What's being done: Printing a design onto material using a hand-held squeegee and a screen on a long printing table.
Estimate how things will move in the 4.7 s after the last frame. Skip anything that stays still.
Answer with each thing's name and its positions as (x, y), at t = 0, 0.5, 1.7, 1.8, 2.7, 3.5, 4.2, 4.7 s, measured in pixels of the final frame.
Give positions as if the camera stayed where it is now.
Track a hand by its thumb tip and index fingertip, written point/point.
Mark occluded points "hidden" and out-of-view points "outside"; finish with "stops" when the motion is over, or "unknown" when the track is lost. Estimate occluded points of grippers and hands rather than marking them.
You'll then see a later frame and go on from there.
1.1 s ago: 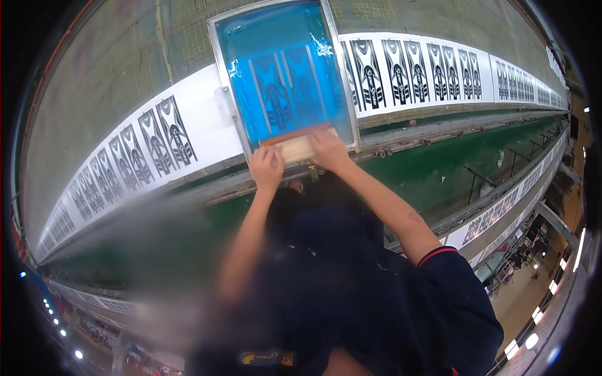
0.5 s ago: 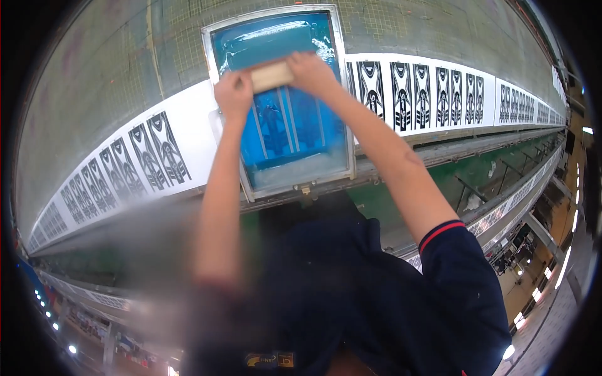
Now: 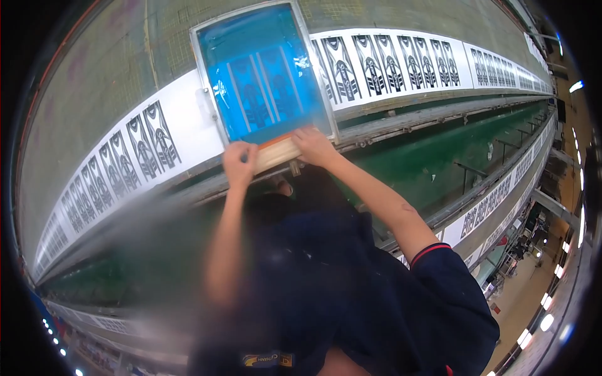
metal-framed blue printing screen: (262, 85) (294, 65) (321, 61) (321, 61) (321, 61) (336, 61) (357, 61) (369, 56)
wooden squeegee with orange blade: (277, 152) (319, 147) (323, 79) (328, 102) (315, 71) (349, 130) (350, 27) (349, 26)
left hand: (254, 147)/(252, 149) (230, 71)/(227, 75) (305, 80)/(307, 80) (311, 105)/(312, 105) (294, 70)/(295, 75) (270, 53)/(262, 59) (312, 61)/(307, 62) (339, 21)/(335, 26)
right hand: (300, 154)/(297, 142) (334, 146)/(324, 132) (333, 84)/(327, 72) (341, 107)/(335, 94) (328, 71)/(324, 63) (363, 132)/(356, 122) (363, 29)/(359, 25) (358, 34)/(358, 24)

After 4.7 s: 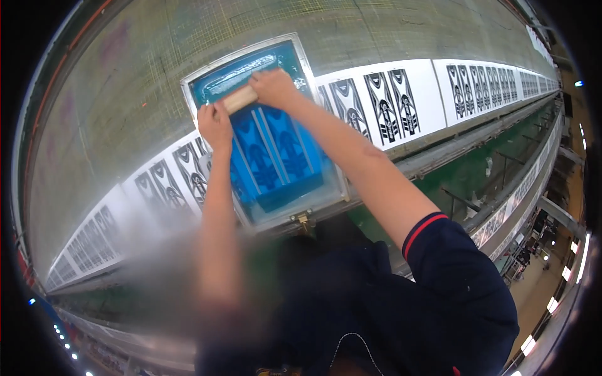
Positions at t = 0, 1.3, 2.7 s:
metal-framed blue printing screen: (266, 134) (266, 134) (329, 116)
wooden squeegee with orange blade: (241, 98) (271, 154) (313, 79)
left hand: (219, 103)/(220, 107) (247, 160)/(250, 164) (261, 127)/(265, 127)
right hand: (260, 99)/(258, 86) (289, 149)/(284, 140) (328, 81)/(321, 73)

